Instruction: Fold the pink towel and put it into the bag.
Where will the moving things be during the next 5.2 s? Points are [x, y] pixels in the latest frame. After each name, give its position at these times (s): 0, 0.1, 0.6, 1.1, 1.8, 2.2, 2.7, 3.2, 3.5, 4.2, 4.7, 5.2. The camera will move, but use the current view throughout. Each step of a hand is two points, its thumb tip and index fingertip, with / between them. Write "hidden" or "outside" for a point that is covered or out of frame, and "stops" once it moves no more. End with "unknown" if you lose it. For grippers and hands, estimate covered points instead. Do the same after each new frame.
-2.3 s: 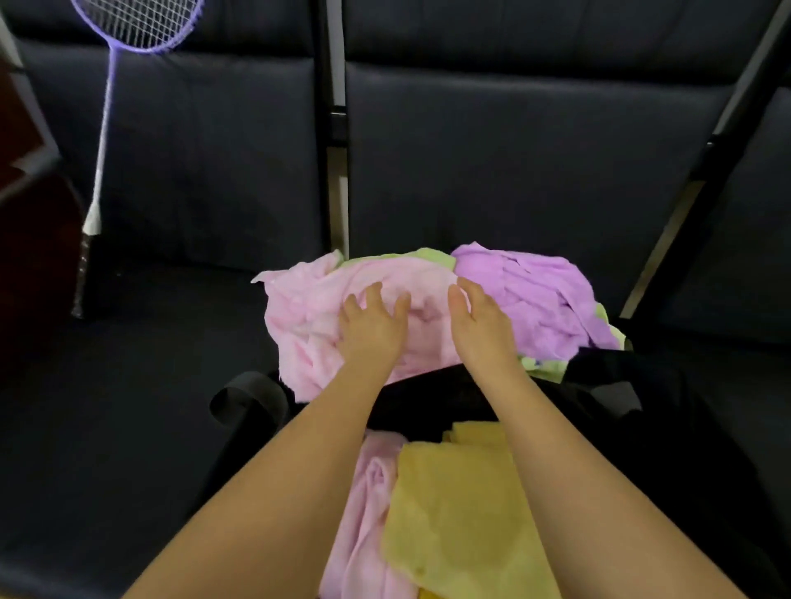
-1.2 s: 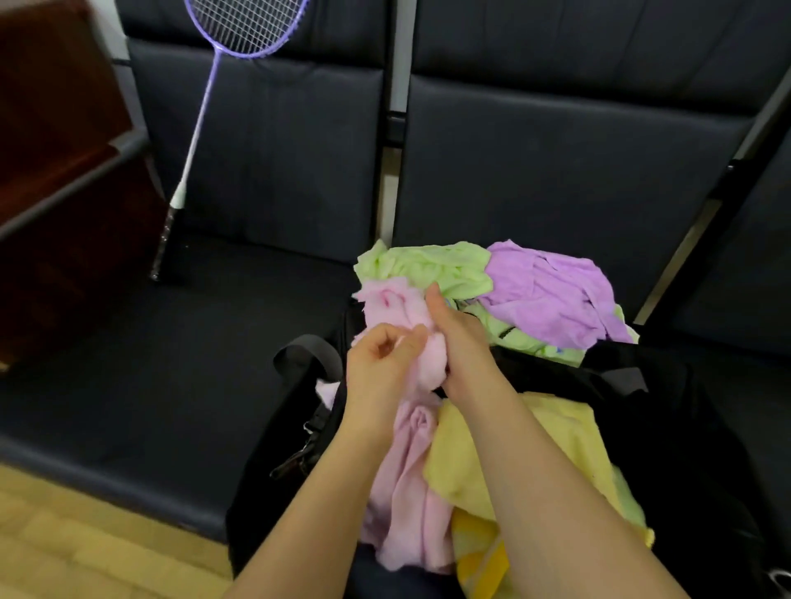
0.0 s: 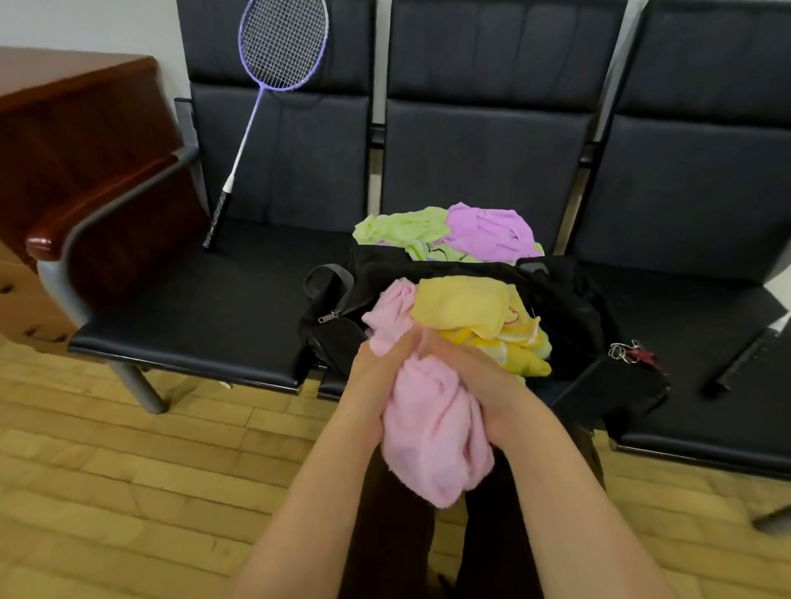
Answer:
pink towel: [435, 426] [444, 462] [464, 447] [487, 438] [483, 447] [468, 450] [458, 452] [459, 446] [468, 440] [466, 438] [459, 441] [487, 358]
left hand: [422, 330]/[415, 341] [456, 355]/[438, 371] [446, 362]/[441, 372] [494, 360]/[491, 355] [470, 361]/[474, 368] [460, 377]/[472, 357] [458, 378]/[447, 395] [450, 365]/[443, 379] [461, 359]/[451, 339] [492, 364]/[472, 316] [452, 331]/[462, 327] [474, 250]/[457, 255]
right hand: [456, 339]/[438, 354] [444, 338]/[436, 386] [489, 358]/[481, 352] [508, 357]/[520, 367] [506, 392]/[501, 367] [473, 378]/[464, 391] [489, 397]/[485, 404] [502, 416]/[504, 424] [483, 377]/[488, 380] [496, 330]/[482, 323] [464, 371]/[448, 346] [508, 237]/[518, 230]

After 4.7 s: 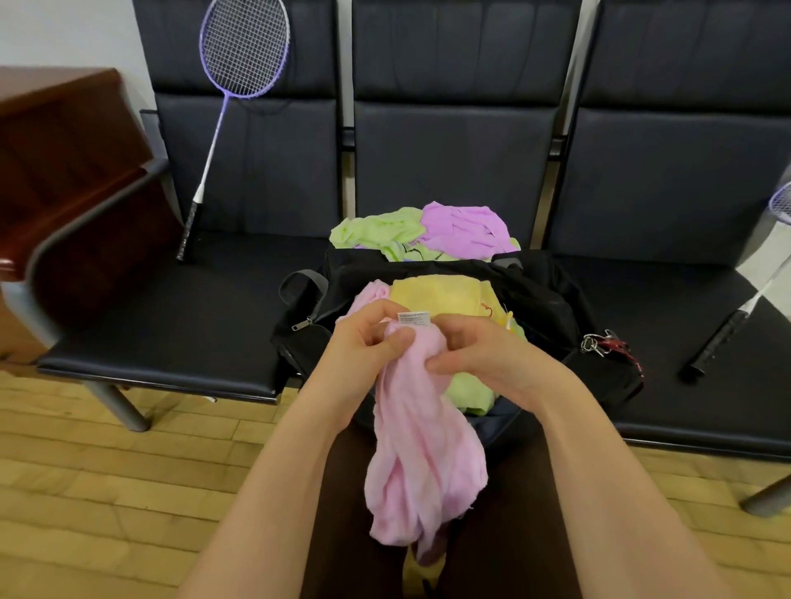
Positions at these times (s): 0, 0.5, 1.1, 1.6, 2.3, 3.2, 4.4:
pink towel: [420, 438] [441, 353] [421, 317] [451, 138] [449, 141] [473, 83] [470, 303]
left hand: [409, 328]/[418, 324] [423, 245]/[408, 251] [380, 169]/[399, 166] outside outside outside [443, 208]/[469, 200]
right hand: [424, 368]/[408, 343] [455, 230]/[463, 223] [478, 219]/[493, 238] outside outside outside outside/[448, 111]

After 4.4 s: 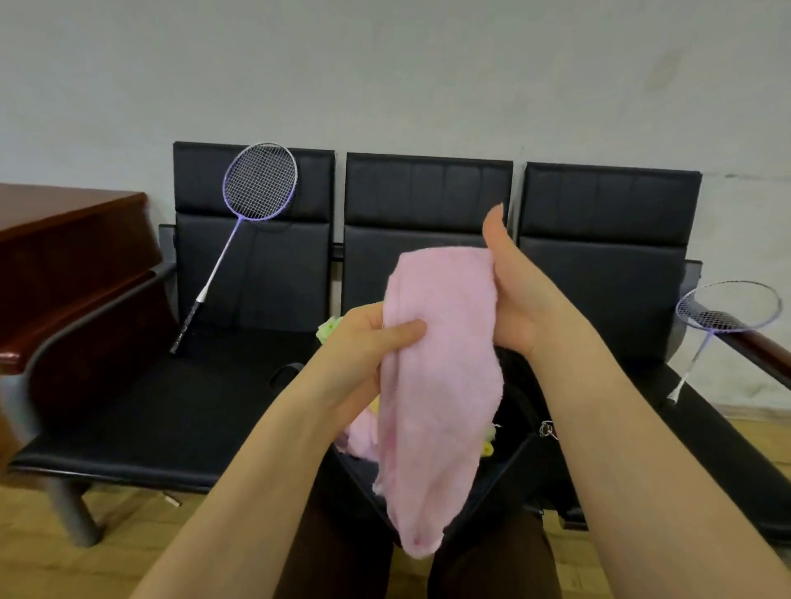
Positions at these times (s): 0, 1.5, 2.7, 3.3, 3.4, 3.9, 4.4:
pink towel: [439, 389] [408, 480] [426, 352] [441, 392] [438, 417] [431, 470] [425, 439]
left hand: [419, 327]/[435, 321] [397, 361]/[388, 368] [424, 272]/[421, 241] [444, 349]/[441, 330] [438, 354]/[439, 341] [416, 395]/[381, 368] [425, 396]/[408, 340]
right hand: [485, 208]/[420, 266] [427, 389]/[427, 370] [444, 269]/[446, 244] [463, 258]/[447, 263] [468, 280]/[451, 300] [438, 398]/[443, 358] [418, 402]/[426, 343]

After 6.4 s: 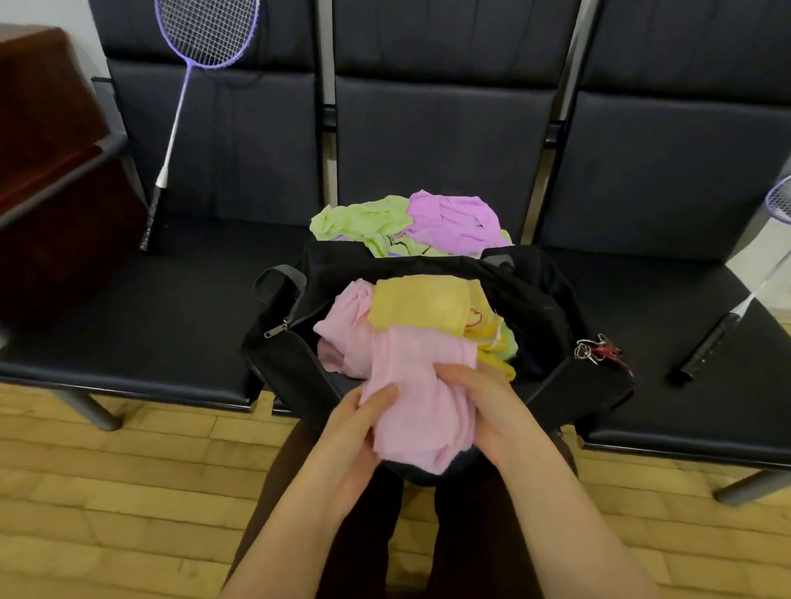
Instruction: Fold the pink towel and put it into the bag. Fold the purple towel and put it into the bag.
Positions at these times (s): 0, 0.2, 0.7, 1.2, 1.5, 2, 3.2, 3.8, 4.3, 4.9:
pink towel: [423, 395] [436, 376] [527, 377] [527, 364] [520, 377] [538, 366] stops
purple towel: [454, 222] [454, 222] [454, 222] [454, 222] [454, 222] [454, 222] [459, 218] [454, 231] [423, 214] [400, 231]
left hand: [410, 388]/[406, 382] [442, 329]/[415, 340] [522, 338]/[501, 347] [504, 324]/[500, 321] [510, 341]/[506, 339] [431, 312]/[417, 299] [425, 210]/[422, 208] [430, 218]/[431, 241] [420, 210]/[417, 209] [405, 185]/[390, 205]
right hand: [429, 371]/[428, 357] [438, 343]/[450, 333] [538, 339]/[540, 350] [571, 336]/[569, 335] [542, 354]/[534, 349] [450, 318]/[451, 301] [445, 208]/[448, 207] [436, 225]/[439, 228] [413, 196]/[413, 229] [401, 191]/[396, 203]

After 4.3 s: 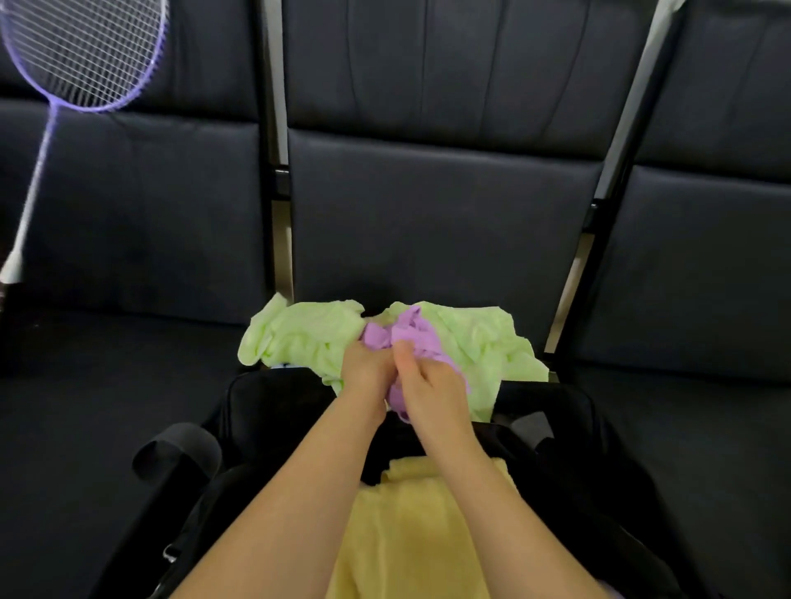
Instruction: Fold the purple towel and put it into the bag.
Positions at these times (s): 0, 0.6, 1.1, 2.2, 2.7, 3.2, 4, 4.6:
purple towel: [414, 352] [372, 441] outside hidden hidden hidden hidden hidden
left hand: [409, 343]/[405, 343] [383, 366]/[355, 382] outside unknown
right hand: [398, 336]/[398, 401] [376, 366]/[365, 389] outside unknown

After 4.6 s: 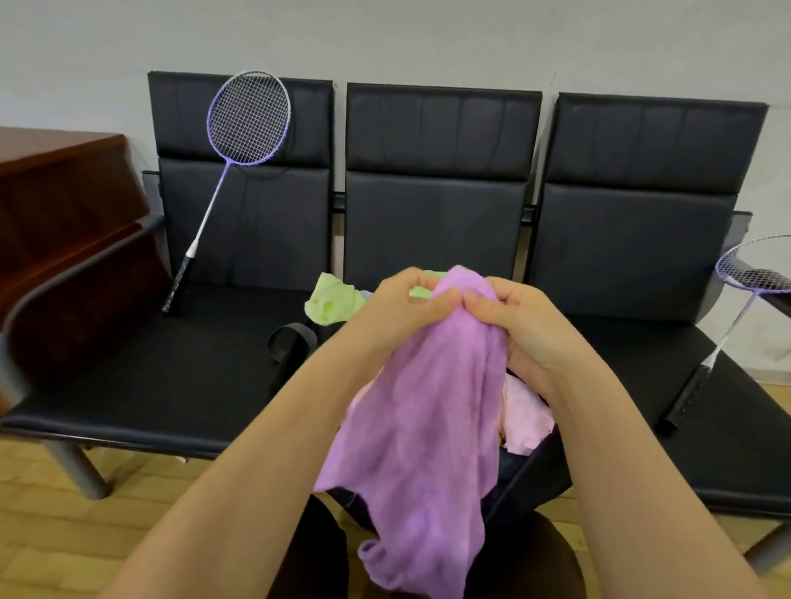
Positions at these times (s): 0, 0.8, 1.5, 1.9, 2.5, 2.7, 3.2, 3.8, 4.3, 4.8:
purple towel: [426, 432] [451, 443] [475, 469] [461, 448] [455, 457] [459, 453] [442, 460] [440, 468] [450, 470] [451, 473]
left hand: [460, 297]/[450, 299] [441, 319]/[443, 327] [446, 356]/[447, 362] [447, 351]/[448, 360] [459, 376]/[450, 388] [422, 361]/[422, 375] [453, 345]/[464, 359] [452, 351]/[459, 359] [436, 351]/[435, 363] [447, 329]/[437, 345]
right hand: [462, 299]/[446, 294] [513, 338]/[528, 335] [514, 330]/[511, 308] [528, 333]/[509, 325] [487, 345]/[470, 343] [503, 347]/[488, 348] [479, 350]/[462, 350] [465, 367]/[449, 370] [457, 352]/[462, 367] [438, 351]/[414, 343]

